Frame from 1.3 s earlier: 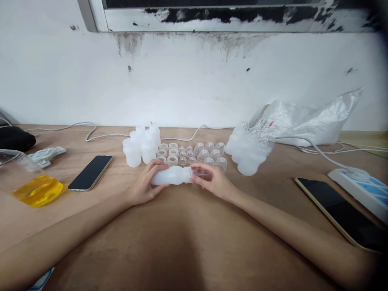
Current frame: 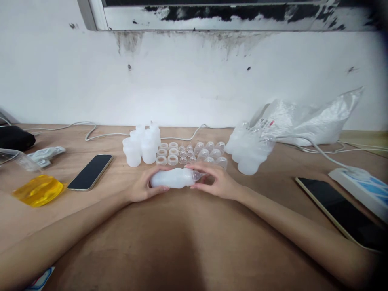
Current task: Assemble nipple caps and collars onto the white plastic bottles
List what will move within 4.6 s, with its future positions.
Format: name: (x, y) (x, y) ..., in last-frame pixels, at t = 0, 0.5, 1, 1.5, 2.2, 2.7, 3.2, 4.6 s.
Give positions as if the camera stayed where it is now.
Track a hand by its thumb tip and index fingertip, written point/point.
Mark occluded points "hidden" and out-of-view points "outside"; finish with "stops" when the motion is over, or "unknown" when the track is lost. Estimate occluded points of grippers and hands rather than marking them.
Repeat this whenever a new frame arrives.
white plastic bottle: (170, 179) (172, 179) (171, 177) (172, 177) (179, 172) (175, 168) (175, 169) (166, 168)
screw collar with clear nipple: (191, 177) (192, 177) (191, 175) (191, 174) (193, 162) (184, 155) (184, 156) (184, 162)
clear dome cap: (220, 146) (220, 146) (220, 146) (220, 146) (220, 146) (220, 146) (219, 146) (199, 160)
left hand: (168, 187)/(171, 171) (168, 189)/(172, 170) (170, 189)/(172, 170) (170, 187)/(172, 169) (180, 183)/(180, 170) (176, 177)/(175, 167) (175, 176)/(175, 170) (168, 176)/(167, 163)
right hand: (192, 187)/(184, 168) (187, 185)/(188, 176) (187, 184)/(185, 168) (186, 180)/(185, 170) (186, 176)/(186, 165) (216, 143)/(214, 135) (221, 149)/(216, 145) (201, 168)/(199, 155)

